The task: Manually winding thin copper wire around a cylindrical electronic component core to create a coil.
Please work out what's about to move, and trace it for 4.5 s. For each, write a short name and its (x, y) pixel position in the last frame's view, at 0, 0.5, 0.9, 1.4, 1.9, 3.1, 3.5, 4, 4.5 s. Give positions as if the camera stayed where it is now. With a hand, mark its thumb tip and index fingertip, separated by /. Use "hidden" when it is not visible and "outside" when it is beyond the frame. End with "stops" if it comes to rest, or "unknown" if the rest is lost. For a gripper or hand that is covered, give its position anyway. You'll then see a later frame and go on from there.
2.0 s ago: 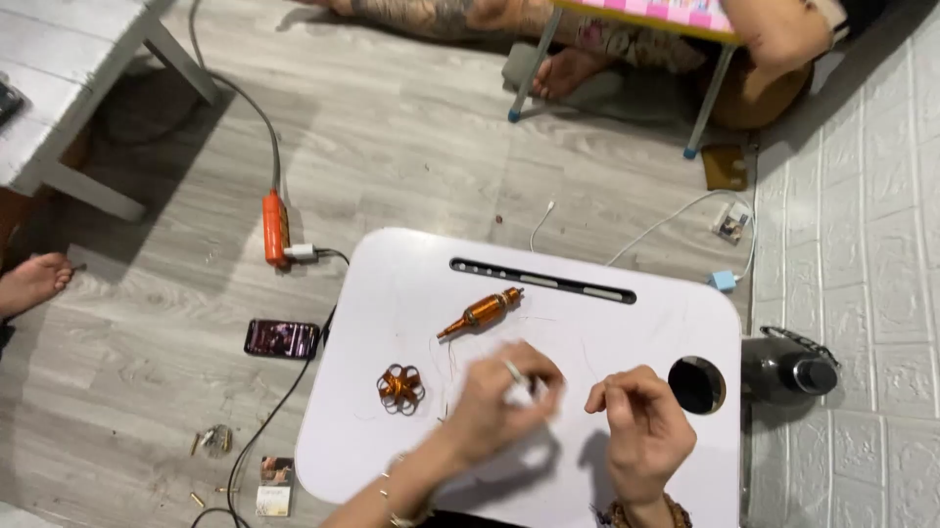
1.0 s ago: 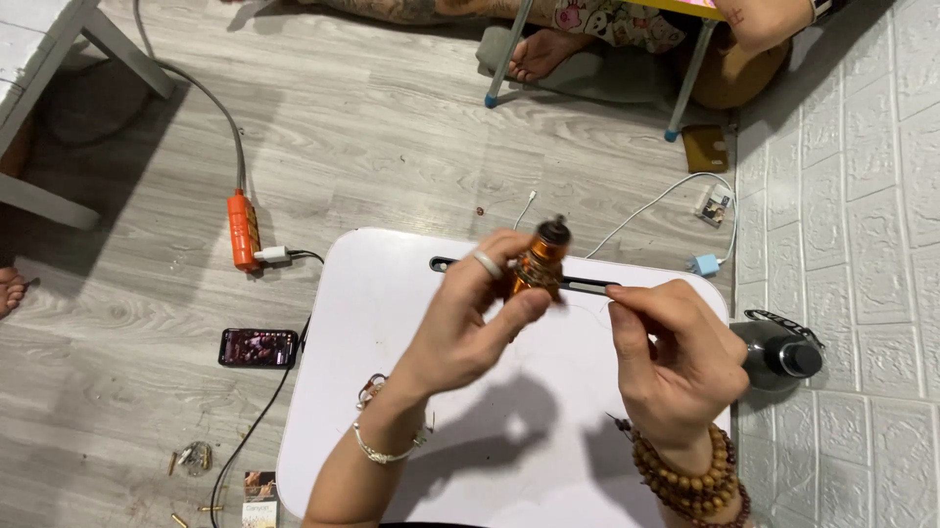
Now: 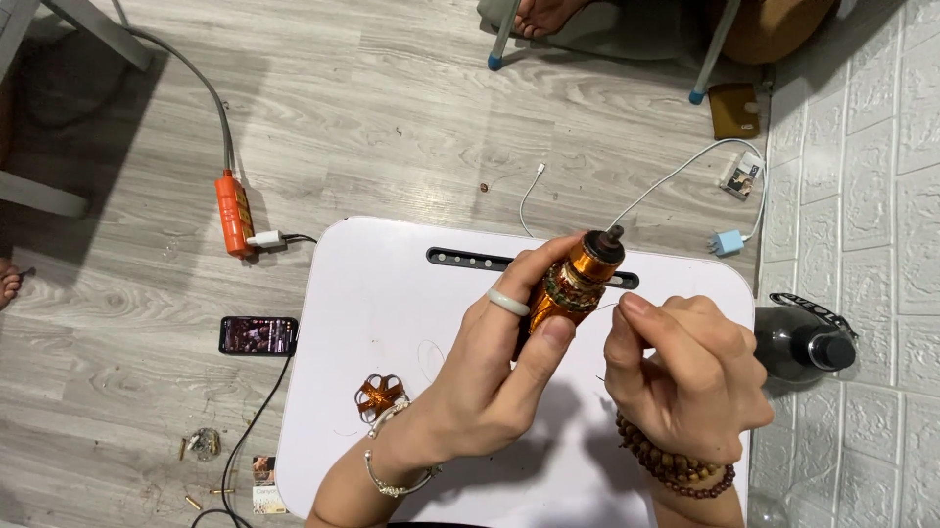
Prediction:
copper-wound cylindrical motor armature: (567, 290) (569, 297) (547, 283) (554, 290) (541, 289) (551, 311) (555, 313) (558, 282) (561, 277)
thin copper wire: (608, 305) hidden hidden hidden hidden (587, 330) (585, 323) (585, 309) (585, 295)
left hand: (561, 327)/(587, 240) (571, 328)/(585, 242) (545, 312)/(557, 220) (553, 319)/(561, 225) (558, 332)/(561, 221) (532, 327)/(572, 260) (534, 322)/(579, 265) (534, 287)/(561, 240) (530, 275)/(572, 231)
right hand: (621, 302)/(633, 302) (603, 308)/(609, 313) (583, 307)/(578, 313) (594, 316)/(603, 318) (578, 329)/(588, 322) (603, 328)/(617, 321) (597, 321)/(610, 317) (590, 295)/(600, 290) (602, 295)/(611, 290)

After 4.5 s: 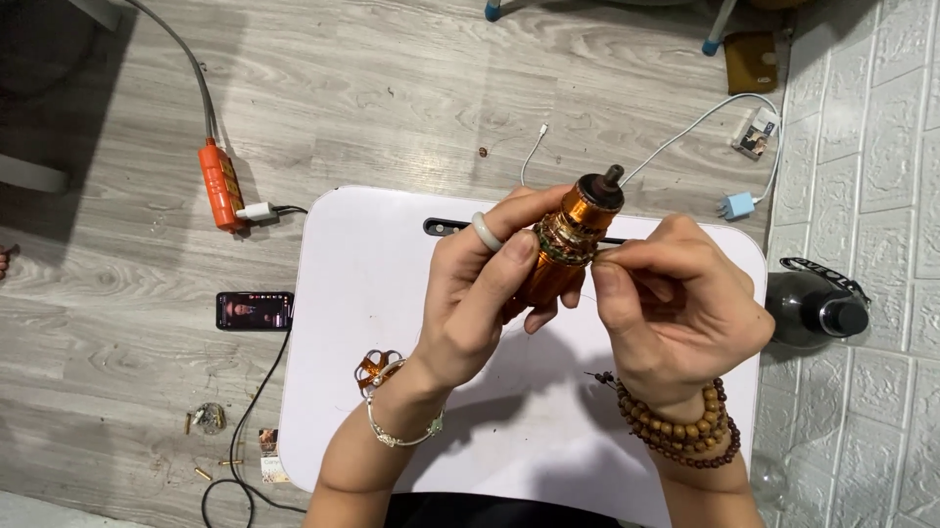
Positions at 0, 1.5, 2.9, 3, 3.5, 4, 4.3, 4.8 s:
copper-wound cylindrical motor armature: (562, 246) (563, 240) (559, 254) (554, 258) (556, 248) (561, 253) (562, 253) (549, 264)
thin copper wire: (590, 264) (586, 264) (583, 278) (579, 279) (580, 283) (581, 281) (580, 280) (577, 287)
left hand: (529, 244)/(575, 194) (566, 272)/(571, 184) (539, 255)/(577, 203) (550, 285)/(577, 203) (565, 273)/(573, 197) (553, 263)/(575, 199) (539, 255)/(572, 200) (561, 297)/(583, 205)
right hand: (608, 263)/(618, 257) (598, 274)/(616, 269) (592, 283)/(610, 282) (591, 285)/(606, 283) (594, 278)/(611, 280) (595, 282)/(612, 284) (592, 283)/(608, 285) (590, 291)/(608, 294)

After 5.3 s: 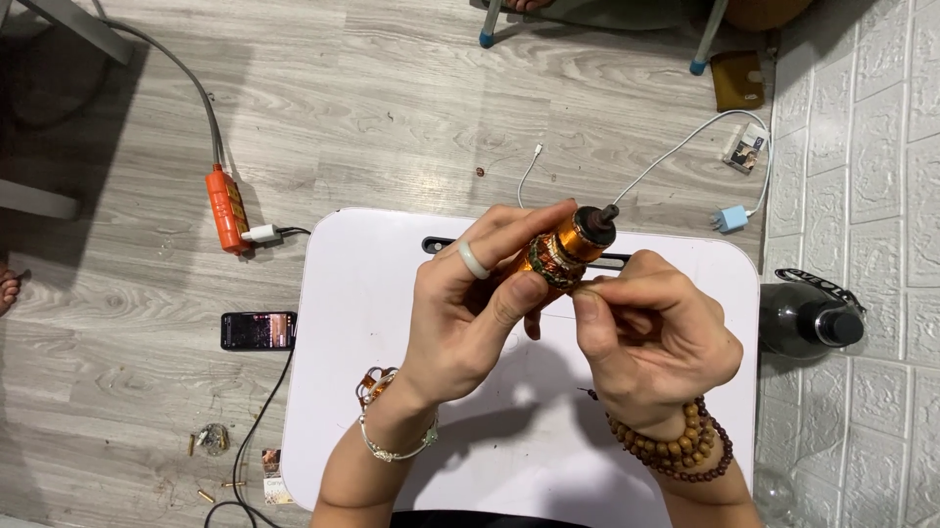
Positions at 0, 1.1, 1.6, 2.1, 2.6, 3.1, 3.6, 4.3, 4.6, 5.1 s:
copper-wound cylindrical motor armature: (551, 264) (545, 271) (527, 247) (509, 232) (499, 219) (508, 227) (499, 228) (540, 240) (534, 229) (518, 234)
thin copper wire: (570, 296) (575, 288) (555, 310) (548, 305) (559, 294) (570, 310) (610, 289) (556, 305) (568, 304) (560, 301)
left hand: (549, 280)/(567, 211) (556, 313)/(574, 210) (564, 279)/(538, 185) (561, 258)/(516, 172) (502, 254)/(490, 154) (514, 265)/(504, 159) (526, 263)/(491, 161) (556, 252)/(529, 186) (547, 269)/(510, 155) (520, 275)/(513, 160)
right hand: (584, 296)/(601, 295) (591, 287)/(604, 292) (575, 324)/(584, 306) (565, 317)/(570, 309) (571, 306)/(579, 295) (587, 322)/(590, 311) (628, 306)/(638, 294) (568, 381)/(586, 326) (592, 332)/(582, 322) (572, 332)/(567, 326)

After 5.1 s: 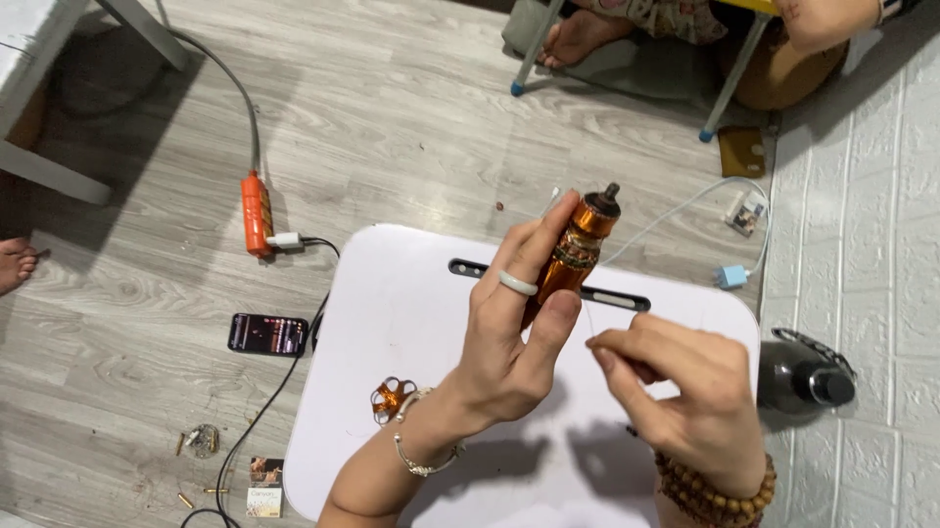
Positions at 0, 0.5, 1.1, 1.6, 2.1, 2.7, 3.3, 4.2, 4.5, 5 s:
copper-wound cylindrical motor armature: (571, 260) (557, 264) (661, 239) (584, 279) (597, 288) (592, 291) (586, 293) (595, 283) stops
thin copper wire: (590, 329) hidden hidden hidden (611, 310) (603, 326) (604, 325) (605, 331) (605, 339) (608, 350)
left hand: (570, 295)/(573, 197) (556, 281)/(567, 204) (570, 276)/(560, 206) (577, 295)/(600, 223) (585, 300)/(619, 224) (573, 300)/(607, 237) (562, 289)/(603, 241) (576, 273)/(610, 244) (604, 310)/(615, 242) (599, 303)/(610, 238)
right hand: (599, 358)/(595, 351) (578, 362)/(570, 319) (730, 260)/(727, 272) (631, 308)/(637, 298) (618, 318)/(627, 312) (613, 320)/(624, 313) (614, 319)/(621, 313) (616, 308)/(629, 304) stops

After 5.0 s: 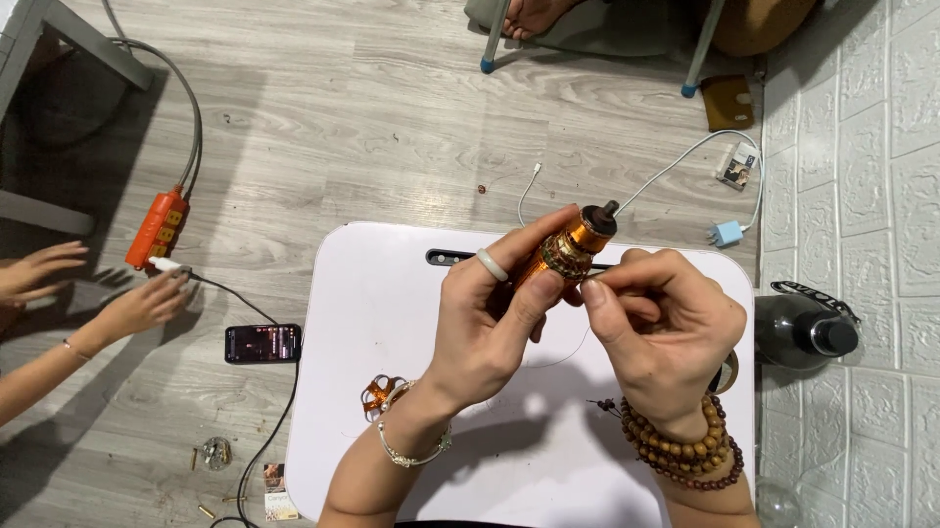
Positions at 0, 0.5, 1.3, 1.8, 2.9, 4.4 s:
thin copper wire: (583, 329) (581, 334) (578, 353) (570, 359) (577, 316) (572, 314)
left hand: (564, 283)/(570, 214) (542, 278)/(575, 231) (546, 274)/(568, 221) (569, 309)/(575, 233) (538, 281)/(568, 238) (566, 300)/(562, 223)
right hand: (588, 289)/(603, 287) (584, 298)/(599, 295) (580, 297)/(596, 295) (583, 309)/(595, 306) stops

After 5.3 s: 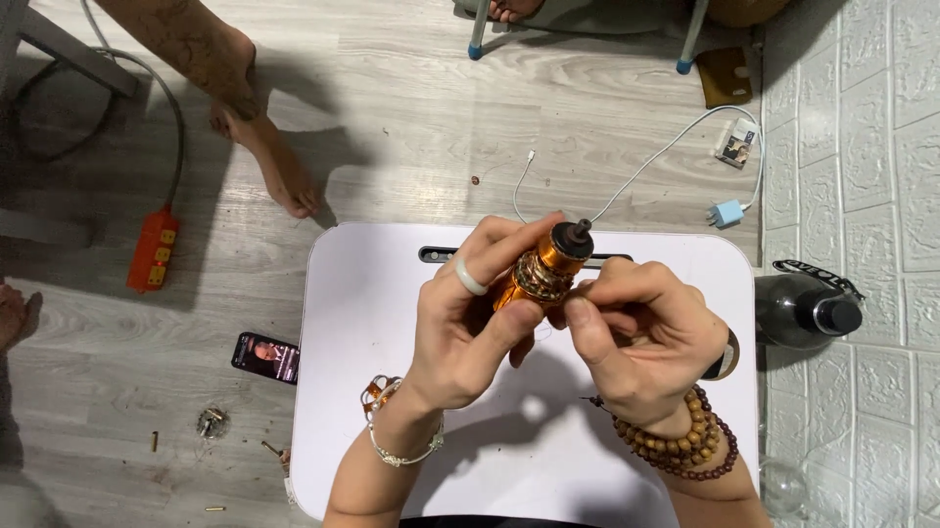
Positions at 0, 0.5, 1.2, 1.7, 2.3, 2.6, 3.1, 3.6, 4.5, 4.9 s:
copper-wound cylindrical motor armature: (536, 280) (525, 266) (492, 212) (506, 241) (494, 266) (526, 287) (537, 259) (535, 250) (561, 256) (556, 262)
thin copper wire: (549, 329) (549, 319) (549, 260) (576, 262) (568, 272) (565, 285) (560, 306) (567, 291) (585, 316) (583, 318)
left hand: (539, 306)/(552, 224) (499, 272)/(531, 212) (526, 247)/(508, 165) (527, 274)/(509, 186) (494, 293)/(506, 220) (526, 318)/(543, 235) (541, 290)/(547, 195) (546, 273)/(548, 180) (544, 266)/(565, 198) (529, 266)/(562, 201)
right hand: (579, 304)/(592, 309) (564, 297)/(573, 294) (567, 278)/(570, 266) (638, 239)/(644, 228) (650, 344)/(648, 288) (547, 353)/(564, 279) (566, 317)/(572, 295) (580, 295)/(591, 285) (604, 276)/(610, 273) (600, 281)/(605, 277)

